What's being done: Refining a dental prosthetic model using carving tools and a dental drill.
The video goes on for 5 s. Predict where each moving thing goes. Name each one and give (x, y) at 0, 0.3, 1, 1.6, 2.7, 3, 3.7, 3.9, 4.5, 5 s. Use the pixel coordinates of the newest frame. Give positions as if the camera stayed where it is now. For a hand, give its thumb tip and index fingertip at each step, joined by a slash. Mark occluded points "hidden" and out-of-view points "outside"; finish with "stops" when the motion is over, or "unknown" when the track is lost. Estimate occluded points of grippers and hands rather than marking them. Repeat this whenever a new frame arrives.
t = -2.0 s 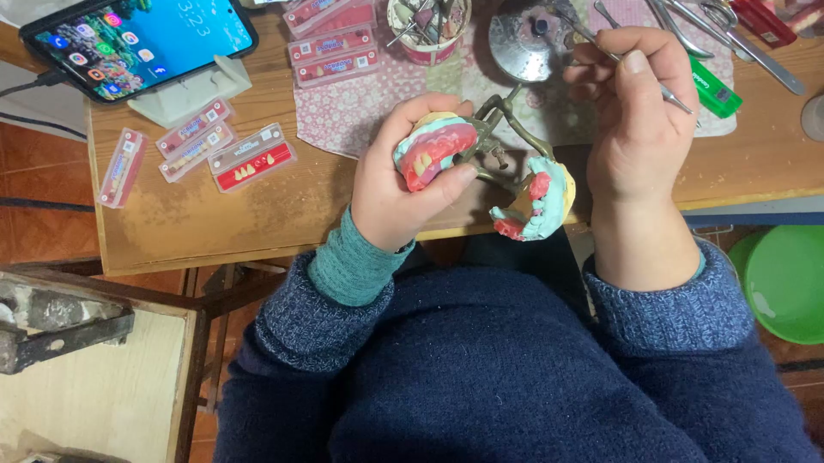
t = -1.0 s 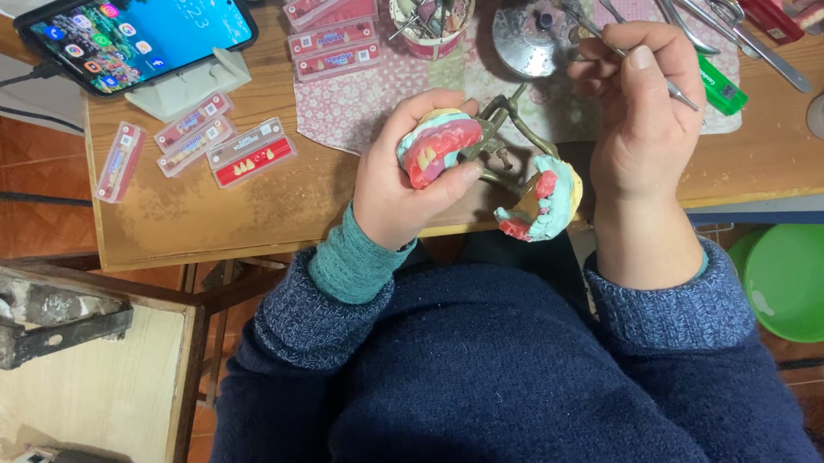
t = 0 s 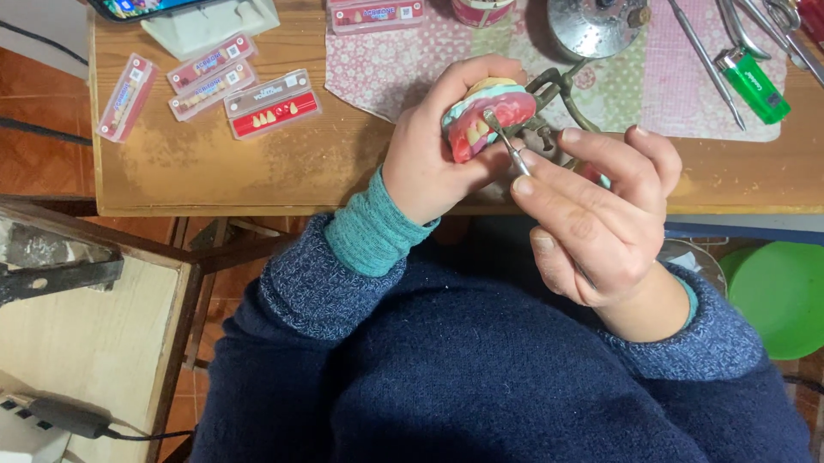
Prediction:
dental articulator with wax denture models: (515, 125) (515, 126) (519, 125) (529, 137) (533, 137) (532, 137) (521, 123) stops
metal wax carving tool: (530, 179) (529, 179) (535, 177) (723, 68) (687, 40) (687, 41) (536, 178) (530, 178) (528, 172) (546, 154)
right hand: (530, 229)/(522, 178) (531, 225)/(522, 179) (534, 225)/(526, 177) (737, 68)/(708, 32) (700, 42)/(676, 23) (697, 43)/(681, 14) (546, 223)/(535, 183) (535, 226)/(525, 183) (536, 215)/(521, 172) (565, 204)/(546, 156)

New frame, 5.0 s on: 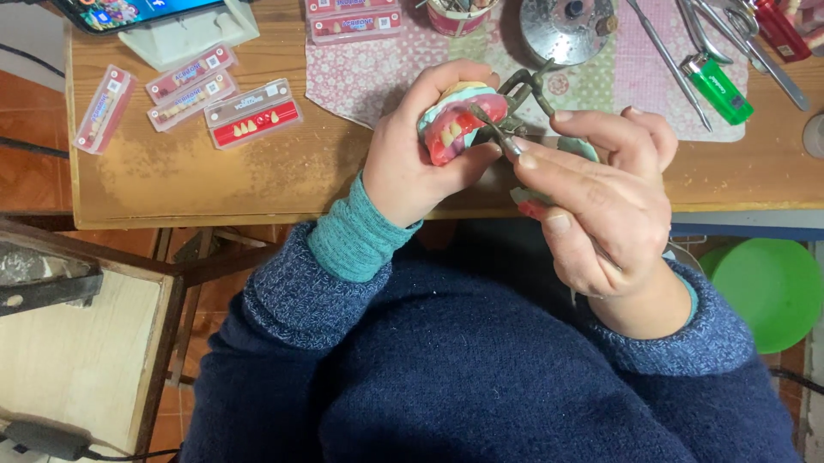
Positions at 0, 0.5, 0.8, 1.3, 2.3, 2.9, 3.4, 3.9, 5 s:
dental articulator with wax denture models: (496, 131) (494, 129) (491, 129) (512, 134) (499, 140) (514, 137) (510, 137) (499, 131) (502, 127)
metal wax carving tool: (523, 159) (507, 166) (523, 150) (730, 7) (594, 163) (754, 24) (734, 1) (519, 172) (512, 172)
right hand: (542, 207)/(523, 161) (518, 212)/(504, 170) (555, 193)/(537, 148) (721, 3)/outside (599, 179)/(580, 152) (755, 18)/outside (715, 18)/outside (533, 216)/(525, 178) (511, 209)/(504, 171)

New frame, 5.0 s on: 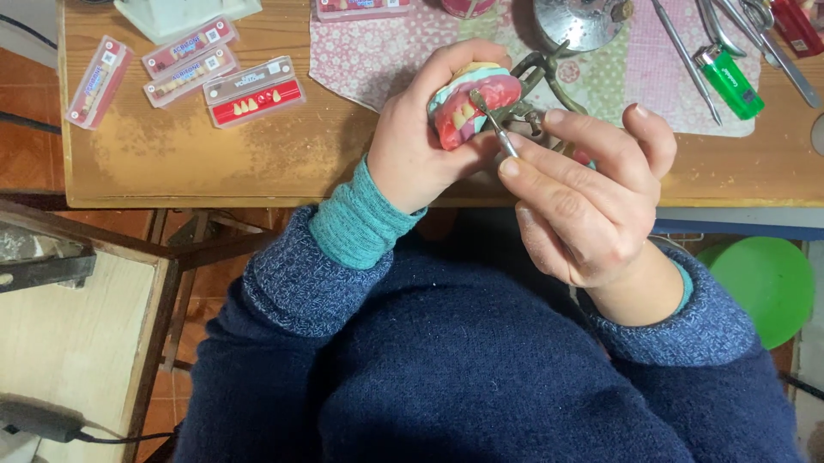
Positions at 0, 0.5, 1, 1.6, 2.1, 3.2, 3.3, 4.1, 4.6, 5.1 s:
dental articulator with wax denture models: (507, 113) (508, 115) (506, 121) (511, 124) (519, 125) stops
metal wax carving tool: (518, 159) (518, 163) (586, 165) (674, 120) (805, 6) (606, 142) (604, 143) outside outside (679, 46)
right hand: (515, 197)/(509, 158) (527, 206)/(518, 164) (592, 181)/(574, 150) (663, 130)/(624, 94) outside/(741, 8) (614, 145)/(605, 130) (614, 142)/(600, 127) outside (744, 0)/(741, 5) (686, 45)/(668, 23)

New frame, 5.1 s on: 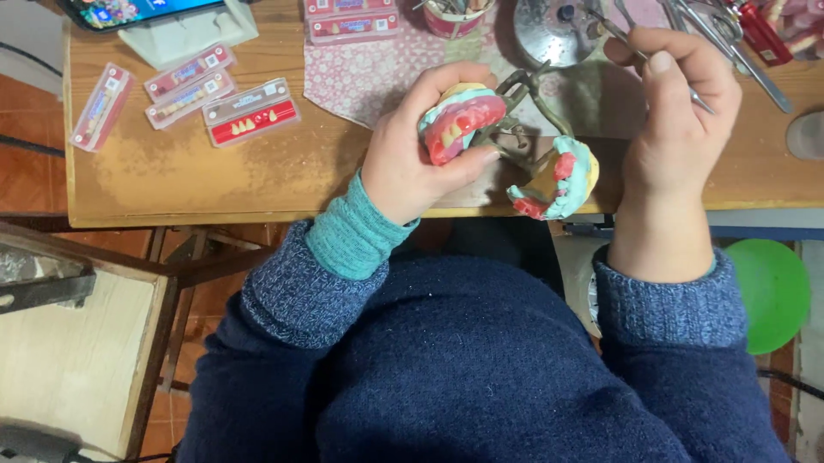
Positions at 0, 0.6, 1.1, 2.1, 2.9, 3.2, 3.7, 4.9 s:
dental articulator with wax denture models: (503, 136) (503, 128) (500, 127) (500, 141) (450, 111) (453, 106) (475, 95) (475, 95)
metal wax carving tool: (644, 57) (512, 176) (511, 170) (765, 14) (646, 80) (636, 73) stops
left hand: (490, 158)/(480, 75) (499, 157)/(479, 81) (495, 152)/(480, 73) (489, 151)/(480, 71) (446, 85)/(468, 21) (462, 87)/(469, 15) (282, 142)/(269, 121) (301, 113)/(292, 110)
right hand: (657, 56)/(639, 36) (518, 214)/(516, 180) (511, 200)/(506, 173) (713, 5)/(696, 23) (652, 92)/(649, 79) (655, 102)/(652, 79) (520, 215)/(545, 231) (294, 212)/(282, 149)

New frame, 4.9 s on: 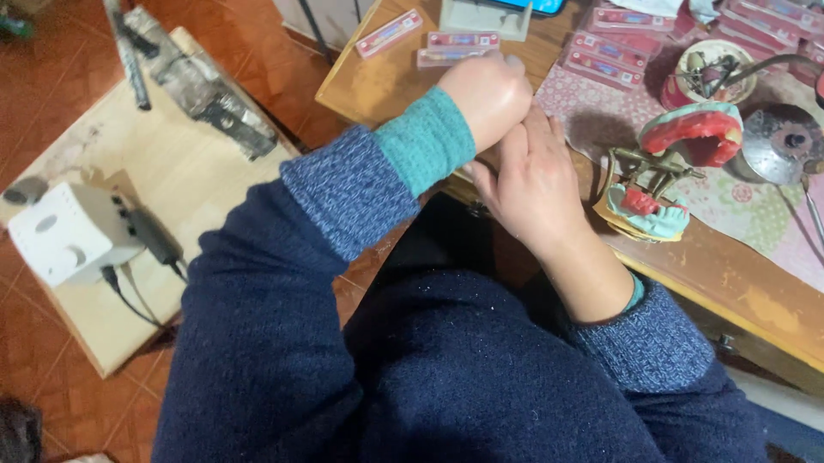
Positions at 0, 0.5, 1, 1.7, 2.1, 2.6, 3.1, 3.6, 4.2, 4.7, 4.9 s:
dental drill handpiece: (149, 234) (149, 234) (149, 234) (237, 262) (330, 225) (321, 241) (326, 259) (334, 255) (344, 280) (326, 279) (329, 284)
small artificial tooth: hidden hidden hidden hidden hidden hidden hidden (295, 273) (294, 277) (293, 291) (297, 296)
left hand: (508, 105)/(502, 100) (506, 96)/(502, 89) (251, 239)/(245, 235) (253, 291)/(256, 282) (210, 274)/(213, 265) (206, 257)/(198, 249) (284, 291)/(278, 281) (303, 290)/(291, 276) (295, 285)/(288, 287) (299, 294)/(284, 289) (304, 300)/(287, 294)
right hand: (467, 167)/(500, 116) (468, 178)/(504, 134) (436, 245)/(434, 243) (281, 258)/(277, 274) (311, 218)/(313, 217) (307, 247)/(301, 232) (306, 274)/(307, 278) (314, 273)/(314, 271) (331, 288)/(311, 275) (313, 294)/(316, 285) (310, 306)/(331, 287)

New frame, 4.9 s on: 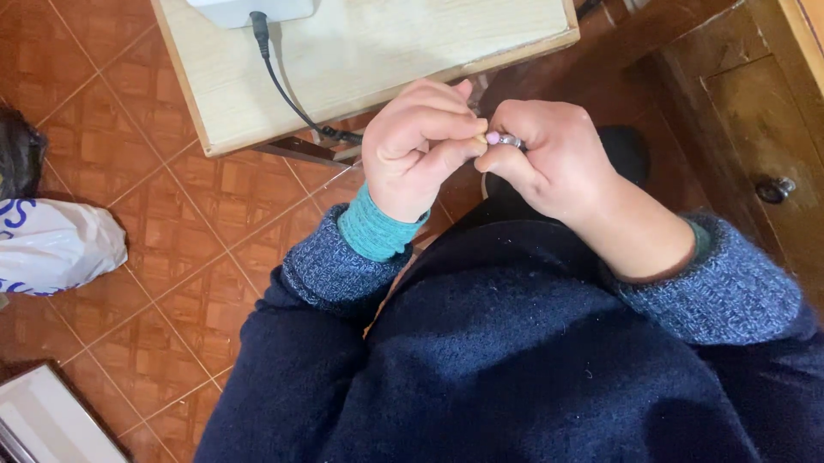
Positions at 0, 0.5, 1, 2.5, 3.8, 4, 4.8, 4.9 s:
dental drill handpiece: (510, 141) (508, 141) (511, 144) (505, 147) (503, 142) (502, 142) (523, 131) (537, 124)
right hand: (473, 157)/(500, 147) (473, 157)/(500, 148) (474, 149)/(503, 148) (471, 161)/(503, 154) (470, 149)/(487, 155) (469, 150)/(490, 154) (477, 143)/(498, 145) (490, 127)/(493, 129)

